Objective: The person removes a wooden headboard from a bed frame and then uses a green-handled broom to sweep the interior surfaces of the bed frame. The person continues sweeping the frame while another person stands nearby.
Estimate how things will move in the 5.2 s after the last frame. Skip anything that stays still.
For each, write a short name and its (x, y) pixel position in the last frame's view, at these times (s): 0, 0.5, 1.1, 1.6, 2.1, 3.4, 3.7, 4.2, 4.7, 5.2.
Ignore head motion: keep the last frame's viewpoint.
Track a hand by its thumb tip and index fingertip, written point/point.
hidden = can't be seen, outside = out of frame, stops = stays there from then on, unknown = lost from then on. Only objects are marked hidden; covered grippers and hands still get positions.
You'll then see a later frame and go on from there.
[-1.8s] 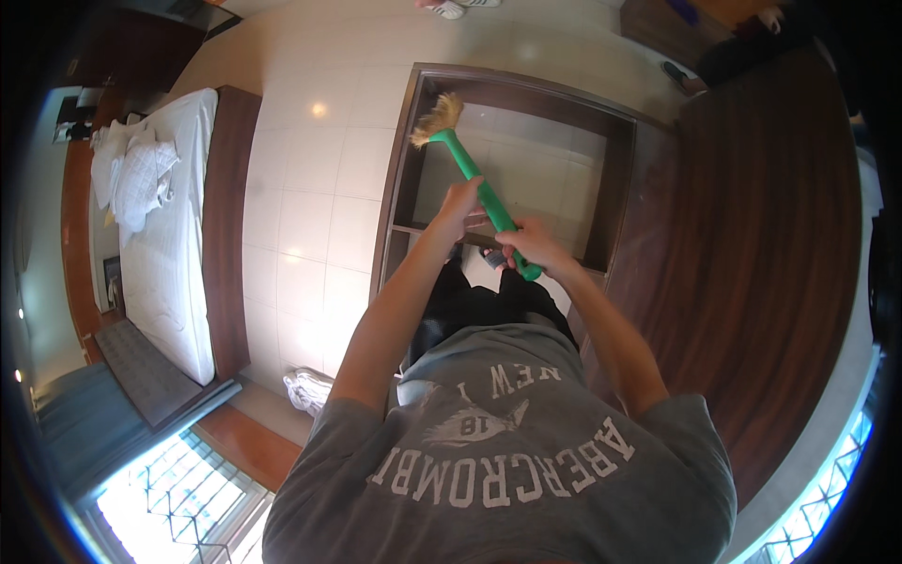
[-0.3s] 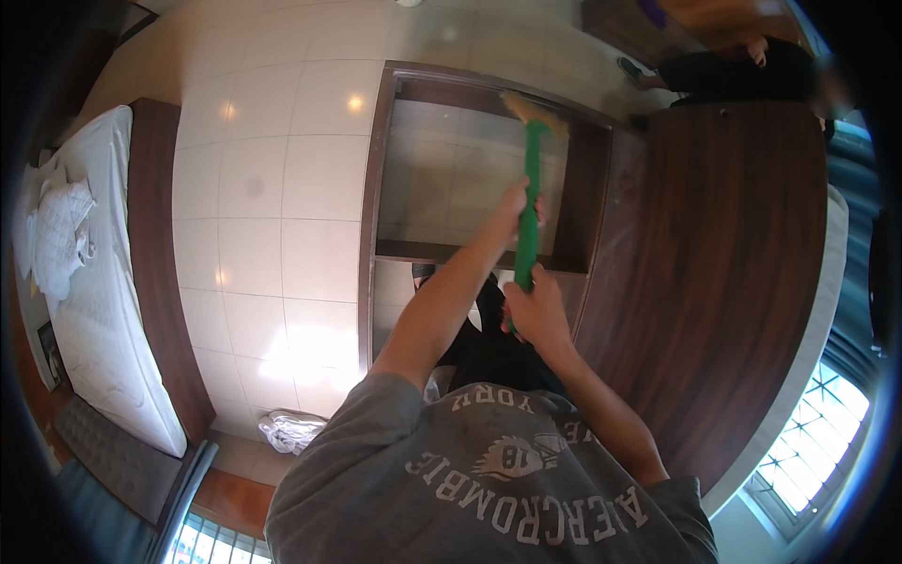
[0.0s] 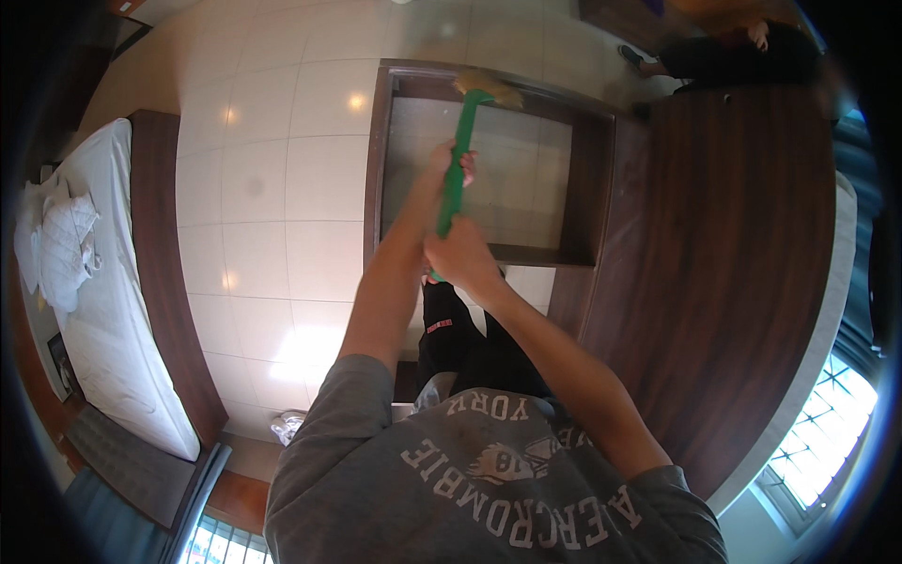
green-handled broom: (457, 166) (429, 169) (437, 170) (431, 181) (475, 192) (474, 204) (451, 168) (550, 202) (457, 230) (458, 191)
left hand: (456, 141)/(473, 152) (418, 158)/(436, 167) (424, 160)/(445, 168) (425, 164)/(443, 176) (465, 168)/(478, 182) (464, 176)/(477, 189) (445, 151)/(459, 167) (543, 167)/(547, 190) (444, 196)/(455, 212) (446, 172)/(459, 186)
right hand: (434, 242)/(438, 250) (447, 261)/(451, 259) (476, 259)/(477, 253) (480, 259)/(482, 257) (505, 275)/(505, 276) (488, 286)/(493, 290) (481, 256)/(486, 262) (531, 304)/(529, 302) (484, 303)/(489, 310) (487, 270)/(492, 274)

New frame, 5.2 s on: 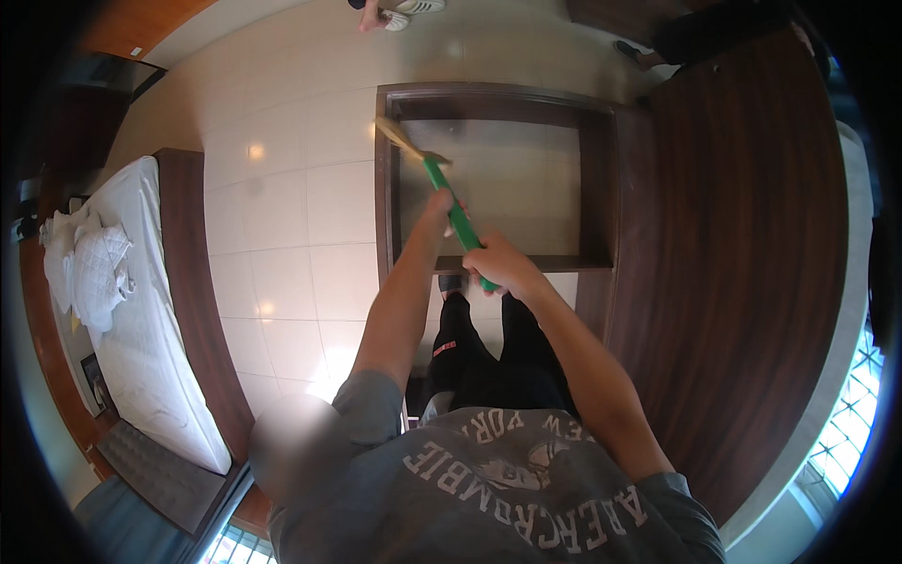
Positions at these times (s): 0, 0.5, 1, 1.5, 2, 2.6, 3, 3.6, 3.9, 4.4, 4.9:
green-handled broom: (448, 197) (443, 186) (443, 184) (448, 186) (446, 158) (439, 143) (476, 131) (456, 156) (399, 162) (483, 180) (462, 182)
left hand: (444, 183)/(457, 195) (445, 174)/(459, 185) (448, 174)/(460, 184) (451, 175)/(462, 185) (443, 148)/(461, 158) (435, 135)/(446, 140) (482, 128)/(493, 135) (462, 137)/(475, 149) (398, 150)/(413, 158) (477, 162)/(492, 183) (456, 184)/(463, 198)
right hand: (470, 267)/(476, 271) (467, 257)/(475, 263) (470, 250)/(477, 258) (475, 248)/(481, 253) (485, 224)/(487, 228) (454, 201)/(460, 208) (505, 193)/(510, 201) (438, 232)/(445, 239) (411, 241)/(420, 247) (510, 294)/(512, 289) (481, 256)/(489, 264)

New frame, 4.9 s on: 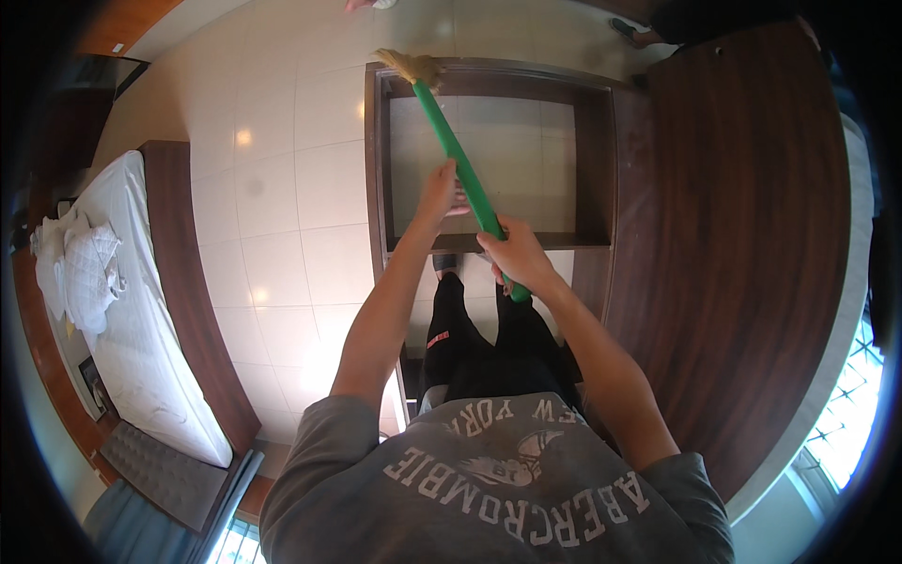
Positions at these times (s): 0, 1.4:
green-handled broom: (455, 158) (428, 146)
left hand: (448, 161)/(456, 175) (359, 327)/(372, 320)
right hand: (478, 236)/(487, 244) (458, 191)/(470, 202)

